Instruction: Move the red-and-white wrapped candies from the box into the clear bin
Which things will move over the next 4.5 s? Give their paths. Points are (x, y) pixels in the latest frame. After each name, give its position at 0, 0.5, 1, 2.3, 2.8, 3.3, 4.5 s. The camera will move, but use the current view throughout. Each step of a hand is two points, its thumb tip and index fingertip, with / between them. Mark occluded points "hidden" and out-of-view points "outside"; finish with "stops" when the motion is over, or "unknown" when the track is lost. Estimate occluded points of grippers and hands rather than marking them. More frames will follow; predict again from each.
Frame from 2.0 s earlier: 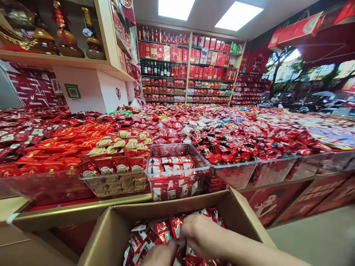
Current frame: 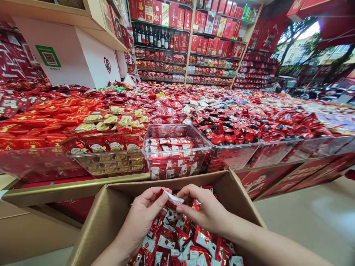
red-and-white wrapped candy: (174, 199) (171, 192) (169, 199) (153, 130) (151, 128) hidden hidden
left hand: (167, 194)/(170, 190) (160, 188)/(166, 181) (163, 195)/(159, 175) unknown
right hand: (180, 208)/(179, 199) (183, 201)/(182, 202) (185, 208)/(178, 207) (160, 135)/(155, 136) (158, 126)/(156, 127) (180, 223)/(179, 226) (177, 181)/(179, 189)

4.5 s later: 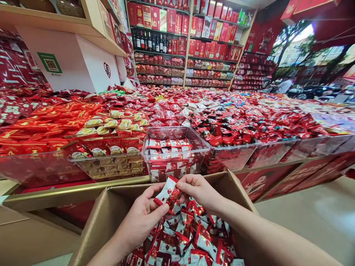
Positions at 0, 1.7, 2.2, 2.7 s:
right hand: (177, 183)/(179, 190) (180, 136)/(179, 138) (183, 143)/(182, 146) (176, 140)/(176, 141)

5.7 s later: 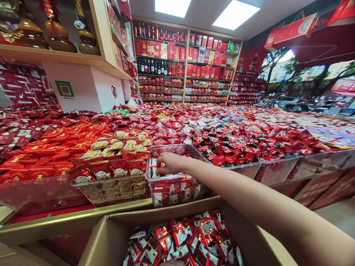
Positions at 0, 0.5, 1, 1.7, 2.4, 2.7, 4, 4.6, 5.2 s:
red-and-white wrapped candy: hidden hidden hidden (188, 231) (182, 236) (172, 158) hidden hidden hidden
right hand: (157, 172)/(159, 170) (162, 173)/(161, 172) (186, 226)/(179, 222) (195, 221)/(198, 220) (185, 259)/(187, 254) (176, 164)/(179, 163) (179, 169)/(171, 173) (181, 157)/(174, 161) (198, 263)/(189, 242)

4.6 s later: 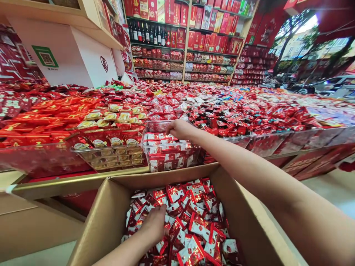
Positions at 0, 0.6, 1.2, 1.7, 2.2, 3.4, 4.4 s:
red-and-white wrapped candy: hidden (173, 204) (174, 198) (185, 192) hidden hidden hidden
red-and-white wrapped candy: hidden hidden hidden hidden hidden (174, 195) (175, 144)
left hand: (163, 229)/(166, 207) (174, 206)/(171, 200) (169, 185)/(172, 190) (165, 215)/(170, 208) (168, 236)/(168, 234) (174, 192)/(175, 184) (157, 185)/(164, 185)
right hand: (173, 130)/(167, 134) (182, 208)/(176, 196) (182, 191)/(186, 196) (190, 190)/(190, 189) (196, 210)/(197, 208) (183, 186)/(181, 181) (188, 150)/(183, 152)

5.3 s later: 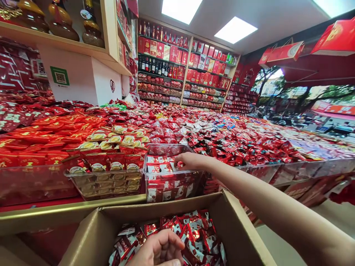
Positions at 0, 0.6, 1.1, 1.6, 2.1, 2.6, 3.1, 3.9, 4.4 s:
red-and-white wrapped candy: hidden hidden hidden (149, 265) (180, 217) (182, 221) (178, 214) (182, 176) (184, 162)
right hand: (181, 171)/(175, 169) (179, 165)/(175, 160) (179, 163)/(177, 162) (180, 166)/(180, 165) (185, 181)/(185, 183) (190, 222)/(181, 213) (187, 213)/(188, 200) (189, 158)/(188, 160) (189, 167)/(185, 166)

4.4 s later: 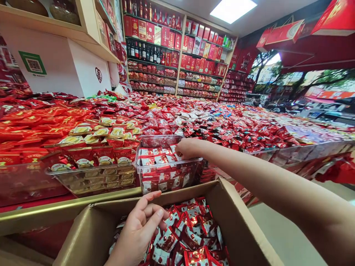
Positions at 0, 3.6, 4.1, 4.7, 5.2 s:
left hand: (164, 208)/(160, 193) (126, 202)/(124, 208) (133, 206)/(130, 214) (126, 200)/(129, 205) (133, 202)/(137, 202)
right hand: (184, 158)/(181, 157) (139, 176)/(137, 176) (148, 165)/(144, 164) (139, 182)/(143, 181) (166, 242)/(167, 238)

